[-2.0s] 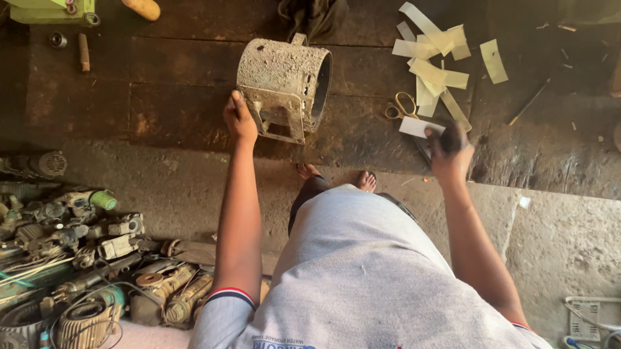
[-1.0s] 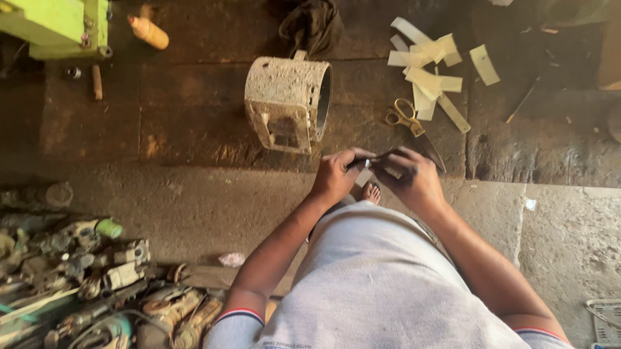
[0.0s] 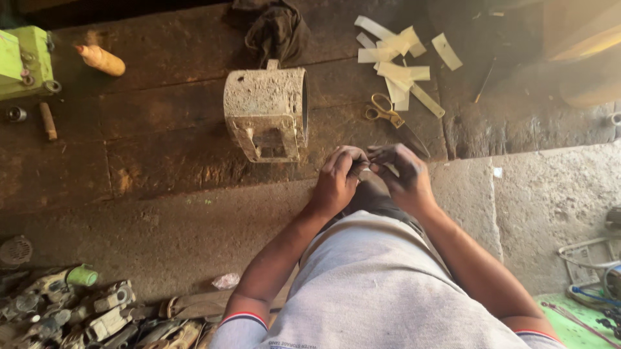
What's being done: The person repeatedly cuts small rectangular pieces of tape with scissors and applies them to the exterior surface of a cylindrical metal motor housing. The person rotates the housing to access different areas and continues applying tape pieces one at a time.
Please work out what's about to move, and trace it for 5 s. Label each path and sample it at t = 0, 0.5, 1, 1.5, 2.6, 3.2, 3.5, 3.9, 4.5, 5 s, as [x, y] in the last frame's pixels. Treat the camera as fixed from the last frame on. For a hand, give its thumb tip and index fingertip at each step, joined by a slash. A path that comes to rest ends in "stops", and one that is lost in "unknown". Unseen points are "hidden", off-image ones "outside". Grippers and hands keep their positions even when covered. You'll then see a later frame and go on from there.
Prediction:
brass-handled scissors: [396, 119] [396, 119] [396, 119] [396, 119] [396, 119] [383, 126] [385, 127] [382, 121] [406, 135] [394, 140]
translucent tape strip: [368, 169] [358, 164] [361, 168] [361, 166] [361, 127] [351, 124] [352, 122] [349, 129] [370, 140] [353, 133]
left hand: [366, 162]/[362, 156] [356, 169]/[355, 147] [356, 164]/[357, 157] [361, 163]/[361, 154] [363, 127]/[359, 127] [359, 149]/[363, 136] [361, 157]/[363, 136] [361, 147]/[366, 141] [364, 136]/[363, 131] [368, 141]/[366, 134]
right hand: [373, 165]/[376, 159] [373, 162]/[374, 156] [365, 174]/[366, 165] [364, 159]/[374, 161] [374, 130]/[382, 109] [376, 128]/[376, 110] [374, 133]/[372, 124] [377, 132]/[382, 124] [377, 135]/[379, 129] [380, 134]/[389, 128]

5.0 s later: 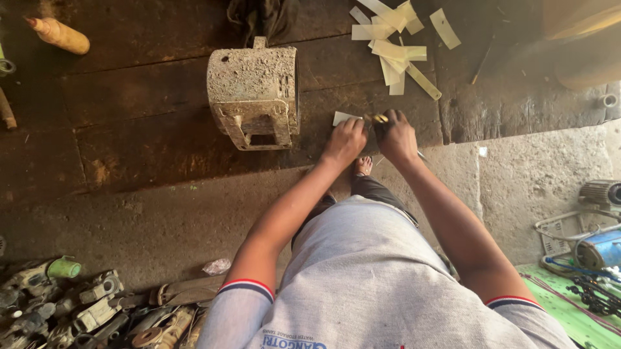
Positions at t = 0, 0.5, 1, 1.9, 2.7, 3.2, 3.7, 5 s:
brass-handled scissors: [390, 127] [383, 107] [382, 115] stops
translucent tape strip: [346, 119] [348, 115] [350, 117] [335, 131] [278, 104] [278, 106] [278, 107] hidden
left hand: [362, 128]/[360, 121] [358, 145]/[361, 123] [362, 148]/[362, 132] [318, 130]/[314, 118] [298, 159]/[291, 150] [291, 167]/[286, 159] [289, 166]/[285, 159] [188, 106]/[205, 95]
right hand: [374, 121]/[384, 114] [377, 120]/[374, 109] [379, 114]/[373, 101] [343, 140]/[331, 117] [284, 112]/[283, 99] [274, 111]/[275, 102] [280, 117]/[278, 92] [279, 106]/[273, 101]

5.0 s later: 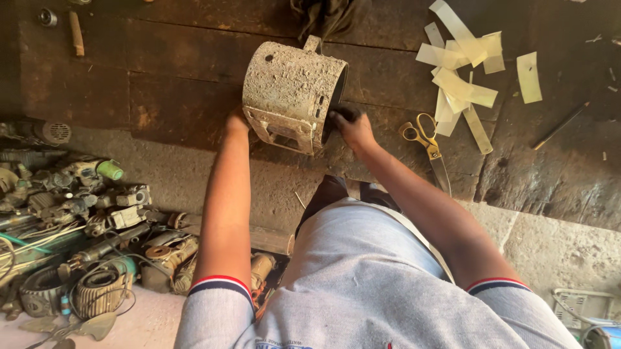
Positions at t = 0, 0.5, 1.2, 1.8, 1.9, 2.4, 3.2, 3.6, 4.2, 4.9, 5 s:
translucent tape strip: [452, 84] [452, 84] [464, 84] [399, 157] [399, 168] [392, 190] [386, 197] [380, 186] [382, 193] stops
left hand: [248, 84]/[266, 77] [255, 86]/[269, 83] [205, 99]/[209, 91] [399, 180]/[399, 161] [407, 182]/[408, 170] [405, 195]/[411, 189] [389, 204]/[385, 201] [386, 212]/[383, 193] [378, 206]/[382, 201] [385, 197]/[384, 191] [387, 195]/[386, 189]
right hand: [334, 114]/[330, 107] [336, 101]/[340, 93] [444, 96]/[461, 79] [422, 171]/[423, 155] [418, 186]/[420, 175] [413, 210]/[419, 205] [395, 211]/[396, 198] [391, 210]/[400, 194] [385, 223]/[386, 214] [396, 201]/[399, 195] [392, 202]/[396, 192]

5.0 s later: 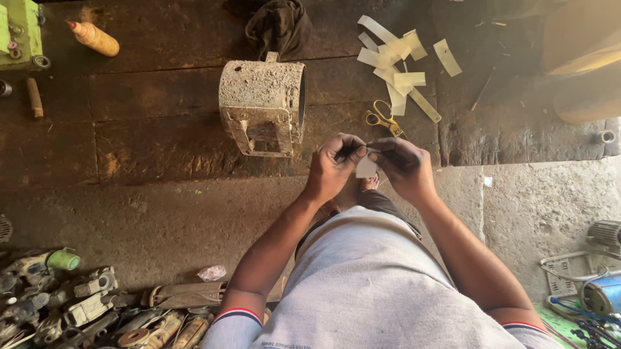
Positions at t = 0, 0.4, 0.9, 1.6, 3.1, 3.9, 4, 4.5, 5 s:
brass-handled scissors: [394, 127] [394, 127] [387, 131] [390, 135] [383, 138] [389, 126] [384, 118] [393, 121] [393, 121]
translucent tape strip: [366, 167] [365, 140] [350, 125] [353, 122] [354, 122] [354, 125] [349, 125] [357, 130] [312, 118]
left hand: [365, 150]/[363, 146] [362, 133]/[362, 127] [356, 149]/[361, 136] [359, 151]/[361, 141] [357, 149]/[362, 136] [364, 146]/[367, 139] [363, 146]/[369, 138] [346, 127]/[346, 115] [308, 142]/[303, 135]
right hand: [372, 157]/[373, 147] [374, 134]/[378, 127] [376, 133]/[380, 114] [380, 130]/[374, 121] [378, 134]/[380, 127] [382, 126]/[381, 117] [377, 122]/[381, 117] [359, 144]/[359, 118] [317, 128]/[311, 113]

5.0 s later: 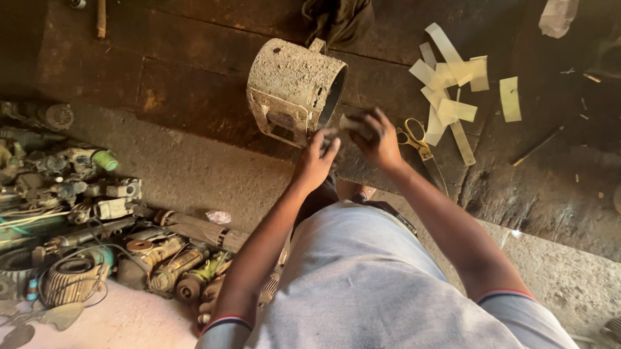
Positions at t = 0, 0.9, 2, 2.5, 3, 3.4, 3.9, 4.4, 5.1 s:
translucent tape strip: [348, 123] [344, 96] hidden hidden hidden hidden hidden hidden hidden
translucent tape strip: [424, 74] [424, 74] [424, 74] [424, 74] [424, 74] [433, 77] [363, 163] [365, 170] [365, 175]
left hand: [337, 143]/[336, 135] [249, 75]/[245, 75] [281, 80]/[286, 83] [281, 80]/[286, 84] [282, 80]/[286, 84] [243, 62]/[247, 59] [364, 163]/[364, 145] [365, 168]/[368, 163] [363, 169]/[365, 160]
right hand: [350, 134]/[349, 118] [341, 107]/[346, 86] [342, 113]/[339, 98] [338, 91]/[340, 88] [372, 92]/[372, 82] [440, 84]/[452, 72] [377, 157]/[378, 149] [375, 183]/[378, 175] [375, 174]/[376, 164]

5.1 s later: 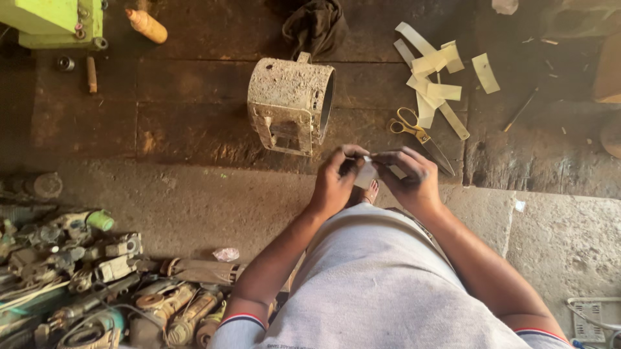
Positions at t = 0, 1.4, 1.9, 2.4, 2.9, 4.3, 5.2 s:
brass-handled scissors: [421, 135] [421, 135] [421, 135] [421, 135] [409, 122] [408, 138] [403, 140]
translucent tape strip: [366, 173] [364, 177] [369, 174] [374, 168] [363, 132] [363, 133] [358, 132]
left hand: [365, 164]/[365, 155] [364, 170]/[367, 163] [371, 161]/[369, 154] [375, 159]/[373, 157] [369, 153]/[372, 142] [374, 144]/[381, 139] [373, 141]/[373, 136]
right hand: [378, 166]/[377, 156] [373, 180]/[373, 171] [377, 166]/[381, 159] [383, 165]/[386, 160] [406, 135]/[412, 112] [391, 149]/[394, 143] [390, 141]/[398, 132]

